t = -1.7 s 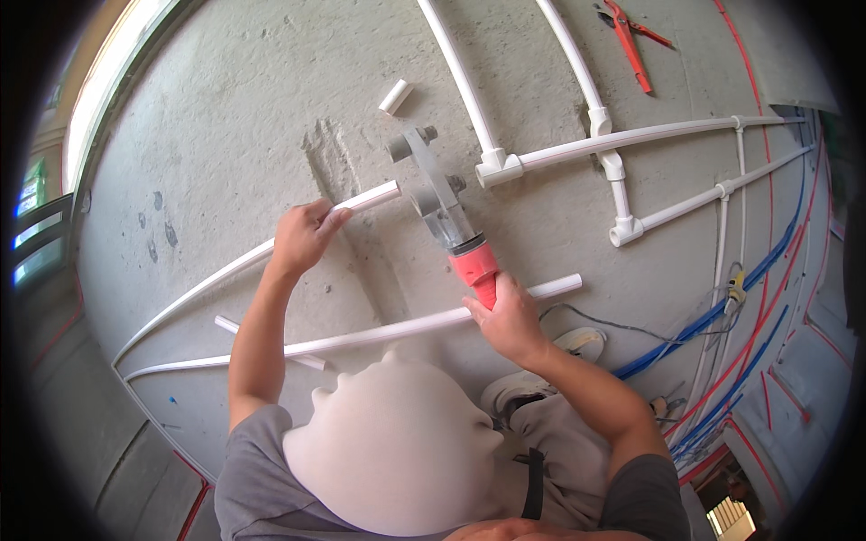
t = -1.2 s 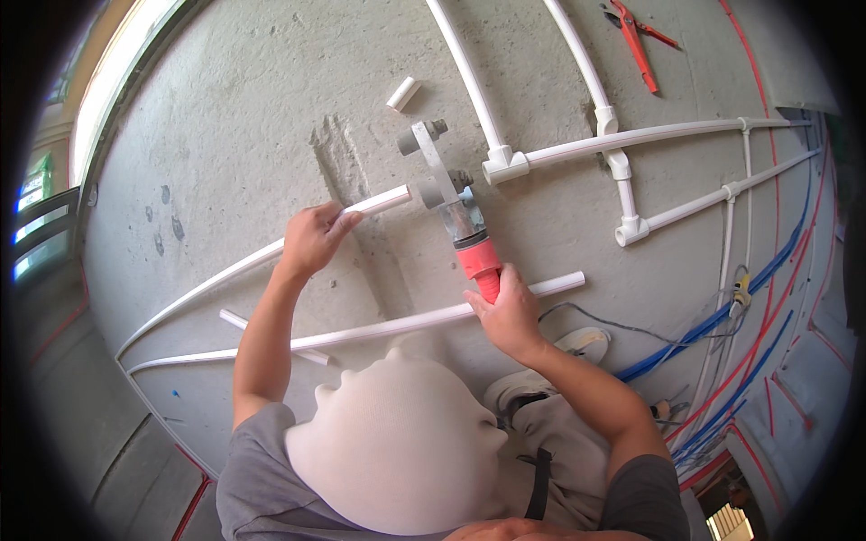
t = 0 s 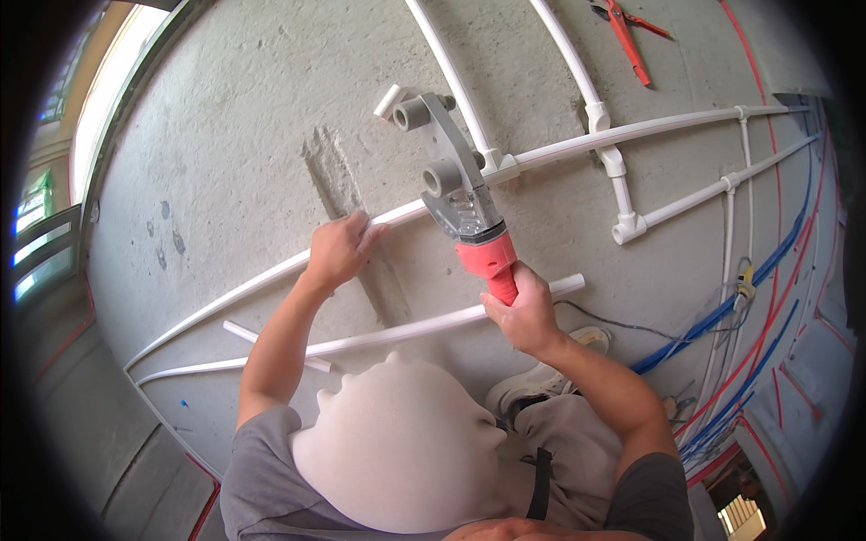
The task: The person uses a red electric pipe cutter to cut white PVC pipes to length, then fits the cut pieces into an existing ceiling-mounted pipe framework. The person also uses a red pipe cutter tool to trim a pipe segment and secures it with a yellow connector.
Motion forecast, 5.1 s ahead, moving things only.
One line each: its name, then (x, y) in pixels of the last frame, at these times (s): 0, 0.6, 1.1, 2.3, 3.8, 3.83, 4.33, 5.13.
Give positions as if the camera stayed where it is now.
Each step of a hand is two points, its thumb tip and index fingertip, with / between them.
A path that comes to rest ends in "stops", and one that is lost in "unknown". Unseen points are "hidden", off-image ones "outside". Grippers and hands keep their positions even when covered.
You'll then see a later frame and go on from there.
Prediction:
red-handled pipe welding tool: (471, 216) (458, 228) (436, 148) hidden (382, 124) (380, 124) (319, 133) (318, 147)
yellow power socket with cord: (746, 281) (746, 281) (746, 281) (704, 232) (663, 212) stops
left hand: (383, 227)/(358, 237) (384, 228)/(360, 235) (414, 274)/(417, 232) unknown
right hand: (487, 293)/(495, 272) (475, 307)/(483, 287) (513, 252)/(521, 218) unknown

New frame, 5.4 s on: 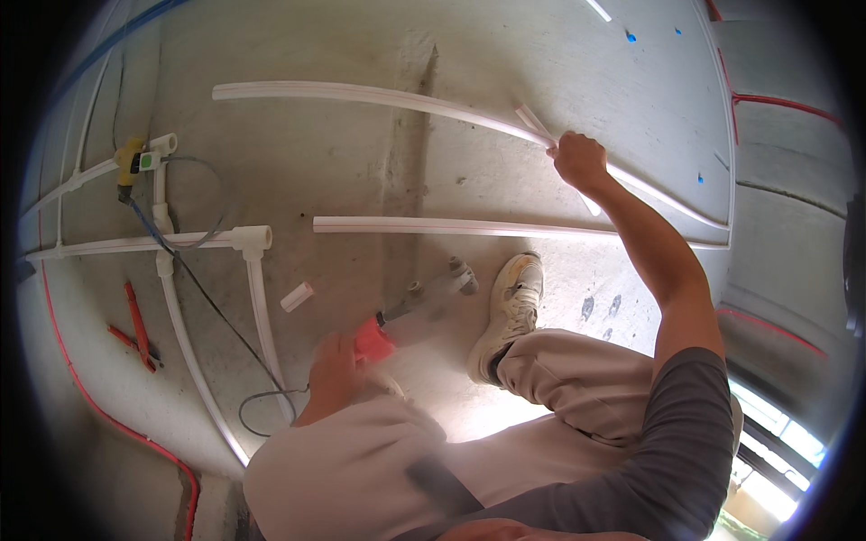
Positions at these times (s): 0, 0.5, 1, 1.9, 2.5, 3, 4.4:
red-handled pipe welding tool: (403, 314) (398, 326) (390, 331) (389, 330) (326, 343) (259, 319) (266, 282)
long white pipe with red stripe: (521, 229) (521, 229) (521, 229) (521, 229) (521, 229) (521, 229) (493, 241)
medium white pipe offcut: (559, 157) (564, 159) (436, 151) (240, 190) stops
short white pipe stub: (296, 296) (296, 296) (296, 296) (296, 296) (296, 296) (359, 228) (432, 17)
left hand: (361, 362)/(352, 344) (374, 363)/(358, 336) (311, 336)/(289, 320) (321, 360)/(311, 341) (316, 395)/(308, 387) (313, 385)/(298, 370) (297, 355)/(283, 336)
right hand: (552, 149)/(567, 152) (581, 175)/(570, 147) (470, 147)/(443, 134) (323, 167)/(308, 164) (404, 194)/(398, 191) (388, 224)/(374, 220) (406, 257)/(403, 238)

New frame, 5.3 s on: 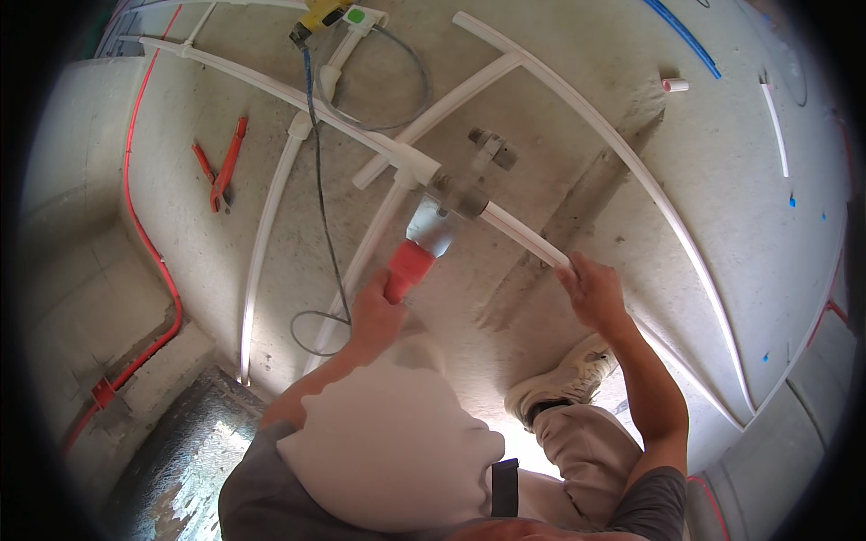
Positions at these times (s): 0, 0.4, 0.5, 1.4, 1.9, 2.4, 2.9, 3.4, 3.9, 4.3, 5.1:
long white pipe with red stripe: (602, 291) (600, 287) (599, 289) (595, 287) (597, 286) (592, 283) (589, 279) (587, 282) (587, 278) (582, 279) (579, 276)
left hand: (394, 300)/(394, 277) (393, 302)/(394, 277) (392, 301)/(393, 280) (395, 304)/(398, 284) (389, 274)/(383, 260) (409, 187)/(405, 213) (409, 160)/(414, 192) (407, 161)/(413, 187) (404, 162)/(412, 183) (406, 161)/(413, 186) (401, 164)/(402, 194)
right hand: (560, 270)/(574, 276) (554, 267)/(571, 274) (552, 265)/(569, 274) (545, 262)/(567, 280) (546, 260)/(567, 275) (541, 256)/(563, 274) (536, 253)/(561, 273) (526, 252)/(552, 272) (521, 249)/(547, 270) stops

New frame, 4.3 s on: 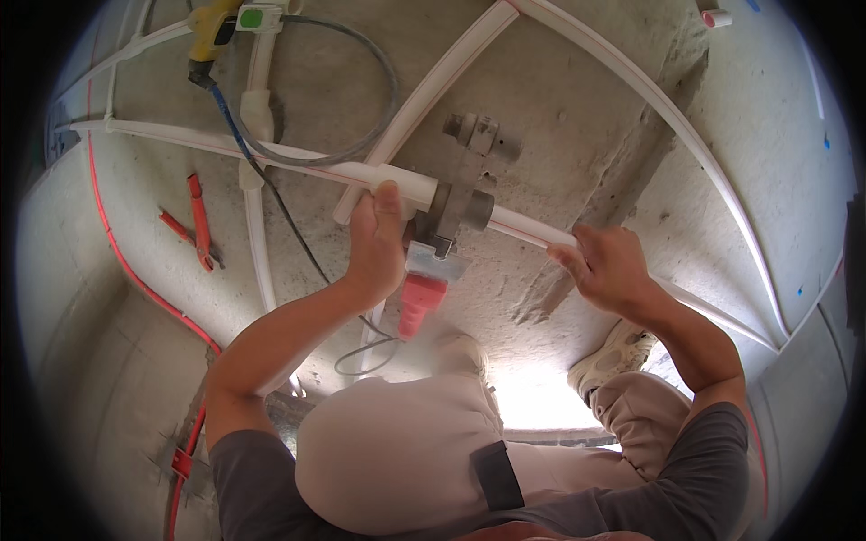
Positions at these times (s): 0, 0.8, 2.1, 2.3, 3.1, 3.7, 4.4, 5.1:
red-handled pipe welding tool: (436, 248) (436, 248) (436, 248) (436, 248) (436, 248) (440, 216) (463, 224) (207, 355)
long white pipe with red stripe: (622, 270) (619, 267) (617, 262) (619, 261) (619, 263) (633, 268) (637, 269) (698, 315)
left hand: (388, 181)/(406, 197) (383, 186)/(398, 205) (381, 177)/(398, 197) (384, 178)/(409, 194) (394, 171)/(402, 193) (432, 277)/(400, 261) (454, 279)/(443, 265) (257, 332)/(267, 340)
right hand: (549, 252)/(584, 260) (546, 248)/(580, 258) (543, 242)/(582, 256) (543, 242)/(581, 254) (542, 235)/(576, 247) (545, 227)/(573, 237) (585, 254)/(603, 257) (661, 289)/(675, 294)

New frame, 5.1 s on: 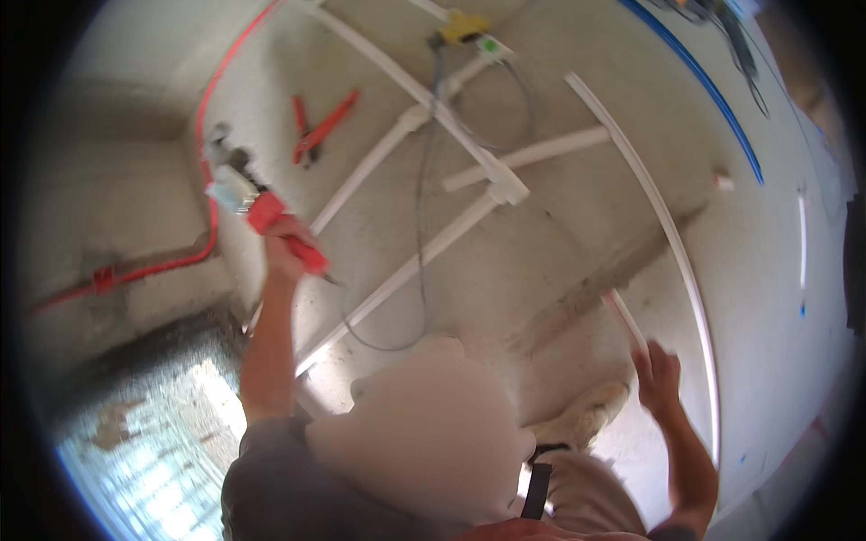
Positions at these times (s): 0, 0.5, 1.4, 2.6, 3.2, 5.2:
long white pipe with red stripe: (659, 379) (620, 315) (605, 301) (592, 294) (586, 287) (597, 299)
left hand: (299, 226)/(300, 238) (270, 204)/(269, 216) (531, 229)/(532, 239) (491, 192)/(511, 176) (497, 194)/(514, 179) (547, 184)/(562, 162)
right hand: (633, 346)/(642, 362) (583, 273)/(595, 295) (556, 261)/(572, 286) (548, 252)/(563, 279) (542, 249)/(558, 277) (542, 247)/(556, 262)

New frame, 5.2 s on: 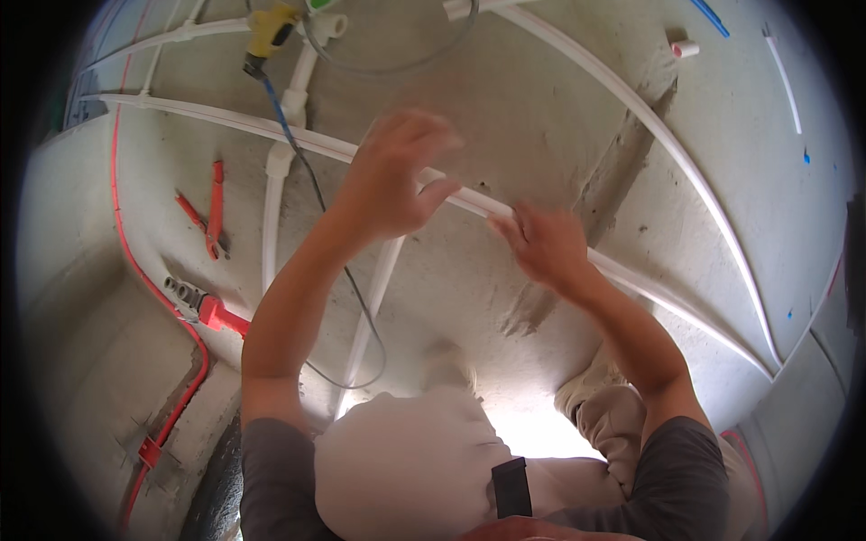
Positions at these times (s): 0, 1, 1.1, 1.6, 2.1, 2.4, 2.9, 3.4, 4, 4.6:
long white pipe with red stripe: (582, 253) (578, 251) (581, 252) (592, 251) (595, 254) (591, 250) (577, 243) (574, 245) (565, 242) (567, 248)
left hand: (462, 161)/(467, 124) (427, 190)/(435, 168) (425, 190)/(437, 167) (428, 186)/(439, 165) (424, 192)/(442, 170) (424, 191)/(444, 163) (423, 198)/(446, 164) (428, 201)/(446, 167) stops
right hand: (494, 222)/(519, 226) (555, 256)/(567, 237) (559, 256)/(570, 237) (563, 254)/(578, 241) (560, 255)/(574, 241) (559, 251)/(567, 228) (550, 248)/(550, 218) (544, 251)/(543, 220) (545, 249)/(544, 219) (539, 254)/(542, 226)

